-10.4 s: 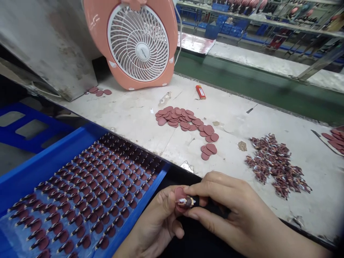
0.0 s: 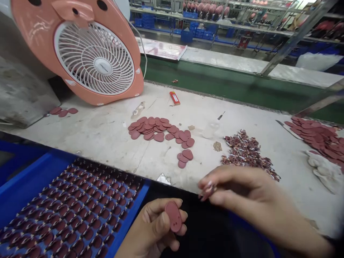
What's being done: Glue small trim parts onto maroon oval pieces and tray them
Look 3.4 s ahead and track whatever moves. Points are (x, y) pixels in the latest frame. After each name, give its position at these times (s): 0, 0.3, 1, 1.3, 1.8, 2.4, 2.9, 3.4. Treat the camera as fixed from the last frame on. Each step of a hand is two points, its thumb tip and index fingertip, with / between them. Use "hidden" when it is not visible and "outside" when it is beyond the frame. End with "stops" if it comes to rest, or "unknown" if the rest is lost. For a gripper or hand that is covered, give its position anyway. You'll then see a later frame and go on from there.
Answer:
maroon oval piece: (173, 216) (173, 226) (174, 226) (173, 224) (172, 221) (165, 223) (162, 227) (160, 231)
small maroon and white figurine trim: (207, 190) (186, 213) (183, 227) (180, 227) (177, 227) (170, 228) (166, 227) (164, 234)
left hand: (173, 211)/(179, 204) (175, 222)/(182, 223) (175, 220)/(184, 223) (174, 217)/(182, 221) (173, 216)/(180, 214) (165, 220)/(175, 221) (158, 220)/(166, 223) (158, 225)/(167, 224)
right hand: (210, 190)/(206, 183) (186, 222)/(184, 213) (187, 234)/(181, 233) (186, 230)/(180, 232) (185, 230)/(179, 233) (176, 237)/(169, 235) (170, 241)/(157, 230) (168, 241)/(162, 245)

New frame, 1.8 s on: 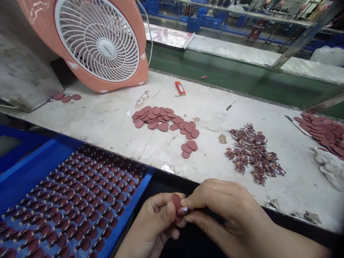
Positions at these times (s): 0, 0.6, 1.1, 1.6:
maroon oval piece: (176, 206) (170, 206) (166, 210) (165, 214)
small maroon and white figurine trim: (183, 211) (175, 211) (172, 210) (169, 216)
left hand: (178, 200)/(184, 200) (171, 203)/(180, 206) (163, 204)/(170, 207) (163, 208)/(171, 208)
right hand: (190, 214)/(184, 216) (181, 219)/(175, 217) (176, 222)/(164, 212) (173, 222)/(167, 226)

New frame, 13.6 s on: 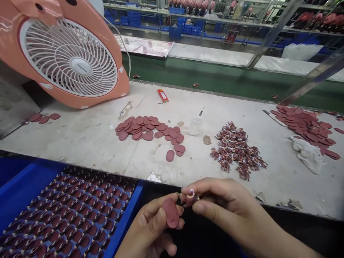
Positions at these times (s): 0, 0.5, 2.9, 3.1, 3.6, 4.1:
maroon oval piece: hidden (174, 212) (165, 219) (171, 212) (171, 207) (170, 212)
small maroon and white figurine trim: (190, 198) (182, 205) (170, 218) (175, 212) (175, 207) (174, 212)
right hand: (192, 204)/(183, 197) (185, 213)/(174, 212) unknown

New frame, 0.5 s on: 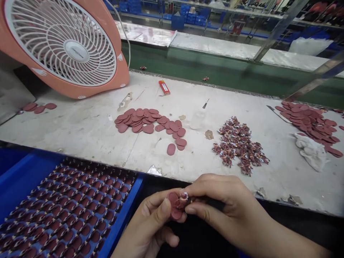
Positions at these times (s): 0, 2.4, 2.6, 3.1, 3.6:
maroon oval piece: (175, 206) (166, 212) (171, 205) (171, 200) (170, 206)
small maroon and white figurine trim: (183, 199) (170, 211) (175, 205) (175, 201) (174, 205)
left hand: (175, 200)/(182, 201) (165, 201)/(175, 203) (173, 197)/(178, 194) (172, 193)/(178, 193) (171, 198)/(177, 197)

